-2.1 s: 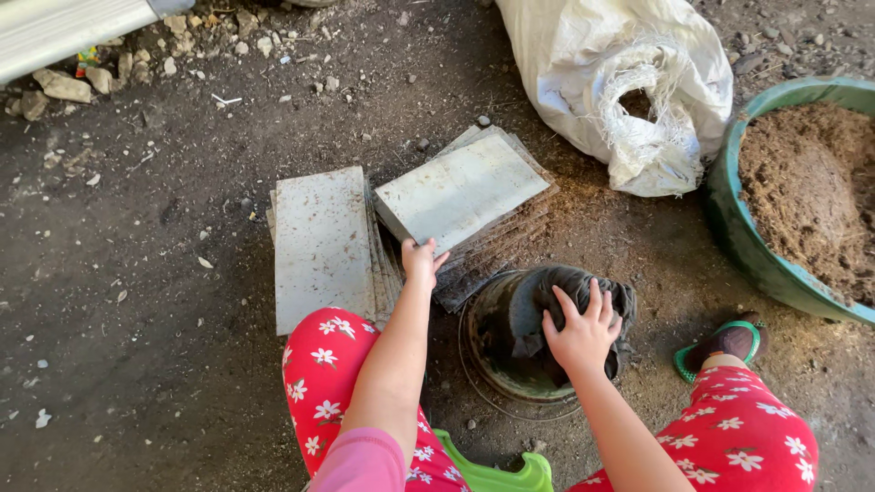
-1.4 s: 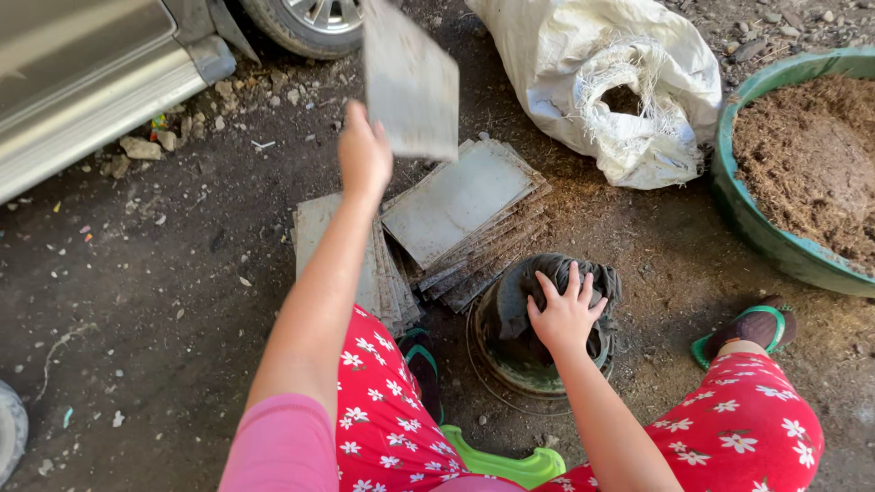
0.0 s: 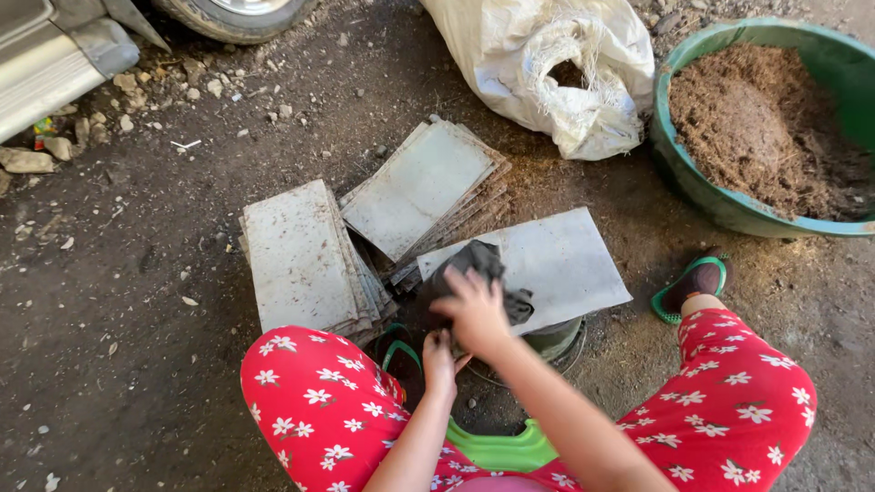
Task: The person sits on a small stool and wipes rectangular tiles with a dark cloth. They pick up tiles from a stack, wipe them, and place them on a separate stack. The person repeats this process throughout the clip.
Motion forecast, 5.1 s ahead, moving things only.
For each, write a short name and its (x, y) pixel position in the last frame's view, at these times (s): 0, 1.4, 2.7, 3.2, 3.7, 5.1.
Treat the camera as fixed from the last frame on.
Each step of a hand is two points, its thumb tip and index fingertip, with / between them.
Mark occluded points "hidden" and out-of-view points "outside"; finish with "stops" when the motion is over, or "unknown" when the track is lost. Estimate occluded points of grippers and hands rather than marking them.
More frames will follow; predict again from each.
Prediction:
dark cloth: (468, 283) (576, 224) (654, 224) (638, 184) (664, 212) (682, 237)
gray rectangular tile: (530, 277) (497, 295) (525, 271) (535, 279) (499, 278) (519, 291)
left hand: (445, 329)/(449, 327) (438, 331)/(439, 326) (498, 255)/(489, 274) (576, 148)/(637, 166) (502, 227)/(499, 174) (433, 286)/(432, 295)
right hand: (464, 311)/(439, 294) (546, 223)/(535, 208) (661, 220)/(652, 189) (642, 208)/(643, 165) (699, 189)/(725, 155) (654, 229)/(647, 205)

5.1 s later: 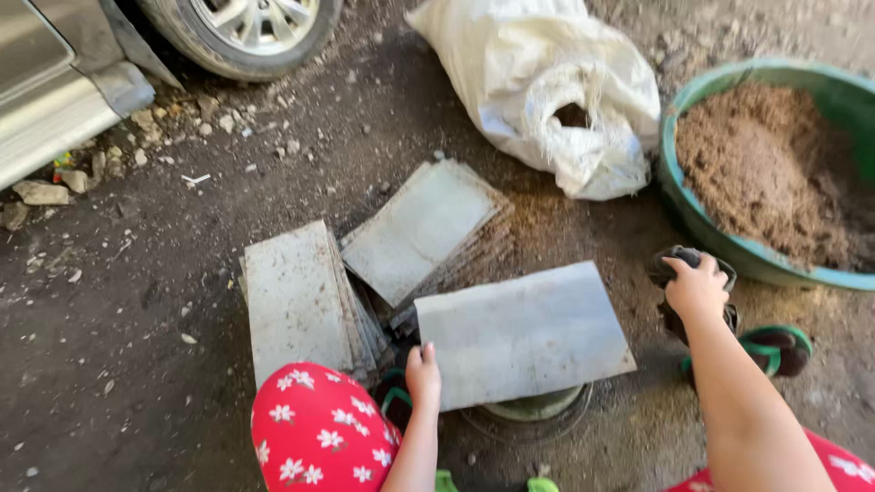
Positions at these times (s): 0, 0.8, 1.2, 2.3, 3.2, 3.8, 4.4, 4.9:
dark cloth: (692, 287) (626, 335) (659, 295) (583, 244) (619, 355) (674, 294) (463, 348) (662, 275)
gray rectangular tile: (522, 336) (517, 332) (517, 327) (540, 311) (543, 327) (533, 345) (535, 338) (526, 344)
left hand: (433, 331)/(432, 340) (432, 338)/(433, 347) (420, 325)/(417, 325) (453, 324)/(448, 309) (412, 320)/(421, 305) (434, 338)/(441, 325) (435, 353)/(439, 342) (430, 350)/(439, 348)
right hand: (663, 277)/(655, 252) (600, 347)/(592, 317) (654, 287)/(652, 253) (566, 295)/(531, 255) (640, 315)/(643, 291) (677, 274)/(670, 234) (454, 371)/(432, 342) (634, 256)/(622, 234)

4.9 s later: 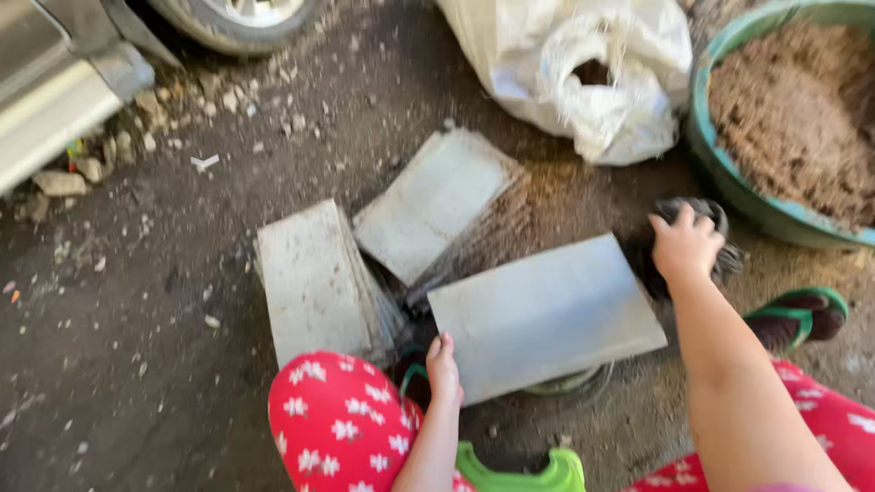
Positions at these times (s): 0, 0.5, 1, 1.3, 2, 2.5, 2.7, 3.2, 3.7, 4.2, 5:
dark cloth: (690, 243) (542, 302) (710, 256) (721, 259) (759, 252) (602, 262) (522, 320) (737, 251) (552, 312) (680, 245) (640, 280)
gray rectangular tile: (544, 318) (550, 312) (530, 307) (543, 289) (526, 304) (546, 339) (578, 337) (537, 321) (524, 312) (520, 308) (534, 264)
left hand: (446, 327)/(455, 323) (448, 324)/(457, 320) (451, 339)/(462, 336) (516, 419)/(520, 418) (512, 217)/(495, 200) (470, 316)/(464, 323) (469, 329)/(473, 319) (450, 325)/(451, 329) (438, 327)/(444, 335) (434, 313)/(424, 314) (433, 301)/(435, 294)
right hand: (660, 224)/(647, 201) (507, 328)/(482, 299) (696, 253)/(677, 216) (702, 249)/(691, 203) (709, 252)/(703, 206) (560, 280)/(539, 247) (482, 337)/(459, 309) (691, 240)/(678, 213) (525, 339)/(504, 315) (654, 252)/(642, 220) (646, 273)/(629, 229)

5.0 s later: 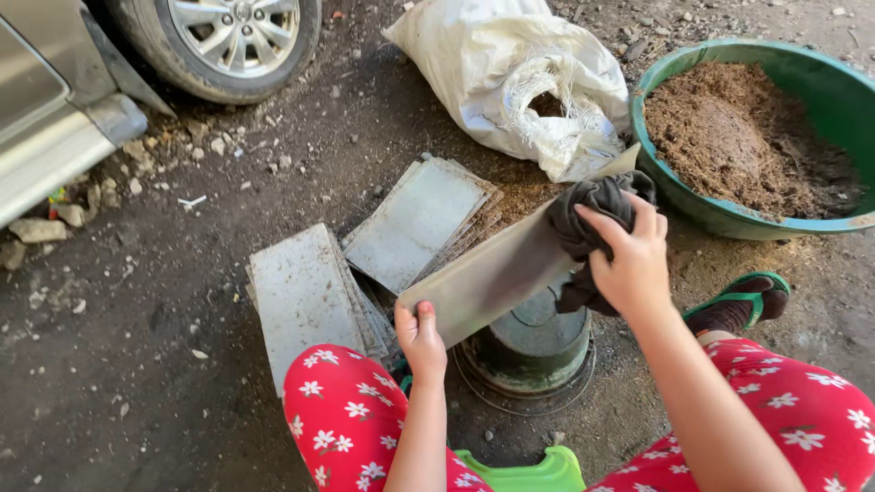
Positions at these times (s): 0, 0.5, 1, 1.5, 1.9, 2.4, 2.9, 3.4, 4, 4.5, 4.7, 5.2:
dark cloth: (596, 232) (685, 266) (598, 207) (605, 243) (597, 257) (523, 311) (553, 337) (553, 337) (553, 337) (553, 337) (525, 319) (526, 320)
gray rectangular tile: (513, 262) (506, 275) (500, 288) (452, 251) (449, 218) (438, 203) (562, 240) outside outside hidden hidden hidden
left hand: (424, 301)/(426, 295) (421, 313)/(421, 313) (422, 317)/(420, 316) (351, 322)/(352, 332) (356, 316)/(354, 318) (390, 301)/(390, 292) (448, 302)/(463, 283) (428, 304)/(430, 289) (404, 303)/(398, 291) (377, 269)/(373, 272) (388, 279)/(390, 285) (399, 282)/(398, 292)
right hand: (607, 253)/(588, 215) (691, 250)/(695, 216) (590, 235)/(568, 213) (616, 226)/(623, 202) (625, 235)/(631, 206) (533, 318)/(529, 283) (603, 291)/(601, 275) outside outside unknown

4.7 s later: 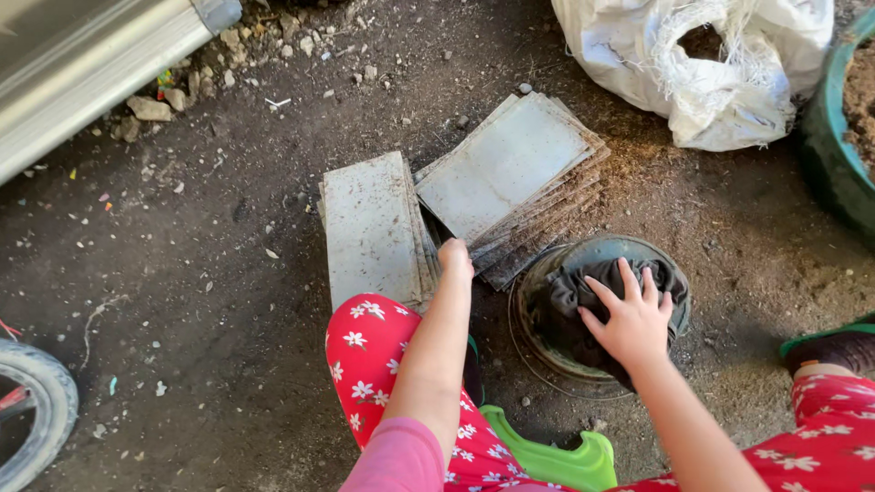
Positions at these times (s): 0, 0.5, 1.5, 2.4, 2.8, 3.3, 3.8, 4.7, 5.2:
dark cloth: (608, 307) (607, 307) (600, 300) (572, 289) (668, 301) (610, 250) (835, 247) (803, 252) (753, 251)
gray rectangular tile: (502, 167) (503, 167) (505, 184) (612, 288) (589, 302) (603, 300) (595, 297) (576, 274) (605, 315)
left hand: (460, 224)/(460, 231) (471, 228)/(467, 238) (488, 218)/(484, 213) (511, 311)/(516, 304) (508, 327)/(515, 331) (503, 302)/(511, 302) (502, 314)/(510, 312) (595, 201)/(596, 143) (548, 248)/(513, 231)
right hand: (582, 310)/(588, 272) (588, 311)/(596, 280) (574, 320)/(585, 277) (595, 305)/(580, 272) (656, 314)/(644, 287) (593, 273)/(574, 247) (755, 214)/(766, 201) (803, 247)/(789, 207) (729, 254)/(711, 220)

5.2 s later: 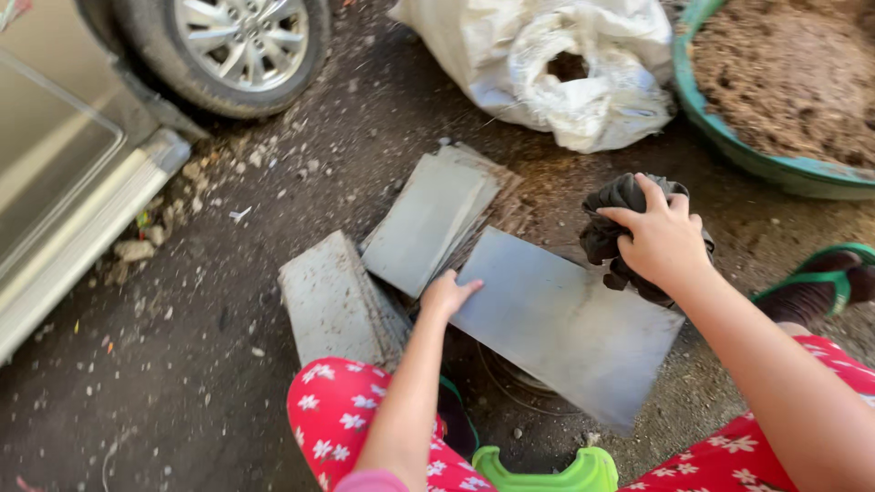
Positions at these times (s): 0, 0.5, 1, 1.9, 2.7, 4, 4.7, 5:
dark cloth: (636, 235) (515, 240) (492, 307) (490, 308) (633, 292) (683, 218) (591, 222) (683, 265)
gray rectangular tile: (563, 325) (588, 323) (586, 321) (551, 300) (534, 306) (535, 291) (529, 265) (528, 265)
left hand: (486, 279)/(456, 272) (491, 318)/(478, 321) (471, 320)/(477, 317) (451, 334)/(460, 329) (451, 334)/(464, 332) (439, 284)/(442, 282) (420, 263)/(425, 258) (424, 262)/(430, 260)
right hand: (625, 242)/(600, 217) (494, 257)/(483, 247) (471, 326)/(455, 308) (472, 327)/(458, 310) (616, 308)/(595, 281) (684, 201)/(674, 171) (601, 223)/(583, 211) (707, 232)/(690, 202)

